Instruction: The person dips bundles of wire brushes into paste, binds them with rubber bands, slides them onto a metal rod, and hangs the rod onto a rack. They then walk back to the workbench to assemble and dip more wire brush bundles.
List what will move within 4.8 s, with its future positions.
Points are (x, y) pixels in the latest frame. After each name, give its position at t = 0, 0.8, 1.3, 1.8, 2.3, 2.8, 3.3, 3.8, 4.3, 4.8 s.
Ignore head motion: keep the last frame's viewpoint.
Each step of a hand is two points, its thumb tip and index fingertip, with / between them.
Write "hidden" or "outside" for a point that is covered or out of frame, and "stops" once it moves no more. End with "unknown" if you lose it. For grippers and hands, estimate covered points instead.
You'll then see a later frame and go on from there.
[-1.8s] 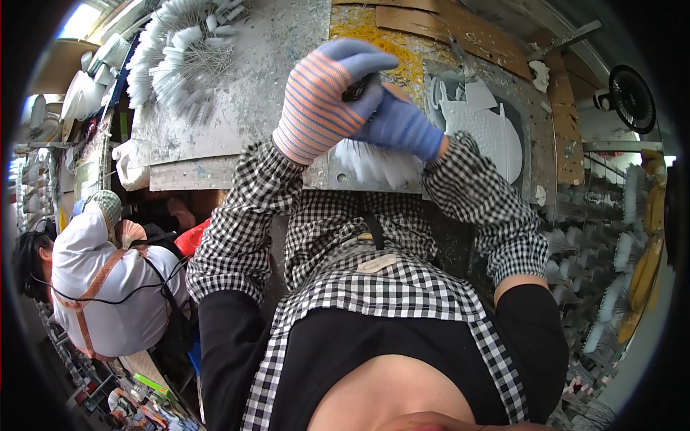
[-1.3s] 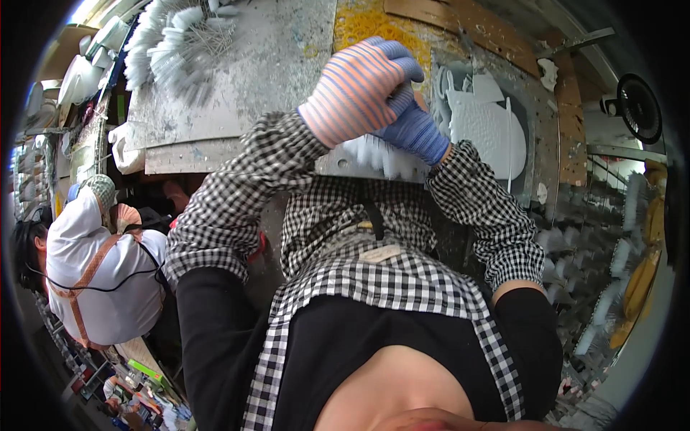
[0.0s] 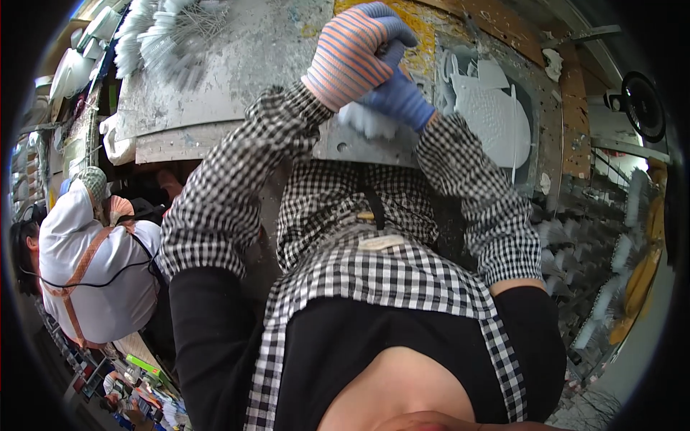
bundle of white-bristled wire brushes: (369, 106) (376, 131) (385, 124) (460, 117) (507, 116) (498, 112) (489, 116) (501, 120) stops
left hand: (396, 77)/(412, 64) (421, 80)/(440, 76) (417, 74)/(441, 71) (463, 90)/(488, 95) (559, 111)/(566, 113) (549, 103)/(559, 106) (548, 106)/(559, 111) (542, 113)/(554, 113) (548, 115)/(559, 117) (547, 117)/(558, 117)
right hand: (351, 104)/(346, 84) (357, 108)/(360, 85) (355, 105)/(356, 88) (396, 103)/(402, 90) (489, 94)/(504, 80) (489, 100)/(504, 79) (484, 101)/(500, 88) (504, 92)/(517, 84) stops

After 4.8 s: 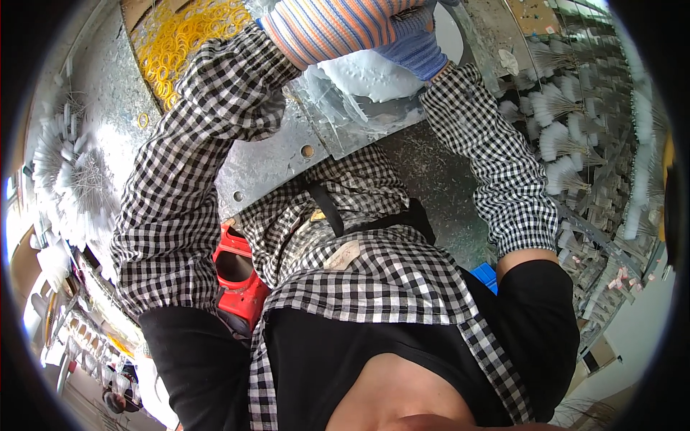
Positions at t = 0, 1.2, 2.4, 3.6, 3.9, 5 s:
bundle of white-bristled wire brushes: (372, 60) (142, 160) (66, 200) (110, 263) (122, 206) (191, 158)
yellow rubber band: hidden hidden (37, 167) (59, 220) (63, 229) (81, 192)
left hand: (430, 9)/outside (181, 149)/(180, 110) (47, 142)/(56, 132) (183, 189)/(120, 133) (81, 220)/(114, 143) (185, 186)/(193, 139)
right hand: (356, 11)/outside (241, 114)/(218, 67) unknown

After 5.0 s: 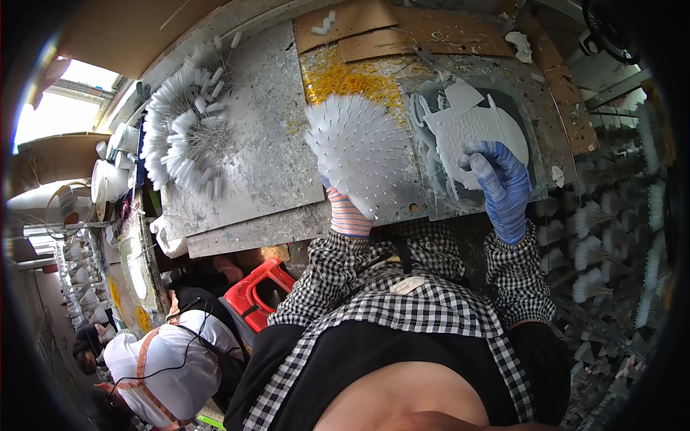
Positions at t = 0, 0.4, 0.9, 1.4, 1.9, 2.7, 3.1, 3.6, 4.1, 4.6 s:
bundle of white-bristled wire brushes: (359, 153) (356, 142) (408, 110) (446, 113) (472, 122) (480, 133) (487, 137) (495, 141) (490, 135) (491, 132)
yellow rubber band: (302, 119) (306, 118) (395, 63) hidden hidden hidden hidden (492, 138) (487, 130) (487, 128)
left hand: (348, 166)/(363, 144) (327, 118)/(348, 110) (417, 88)/(420, 80) (474, 82)/(472, 76) (506, 102)/(515, 81) (470, 118)/(483, 106) (486, 113)/(492, 95) (485, 122)/(495, 120) stops
right hand: (476, 159)/(468, 149) (481, 139)/(472, 130) (445, 149)/(448, 135) (463, 133)/(471, 119) (481, 131)/(480, 115) (459, 129)/(461, 108) (467, 135)/(466, 120) (464, 136)/(466, 119) (466, 137)/(466, 123) (464, 137)/(461, 123)

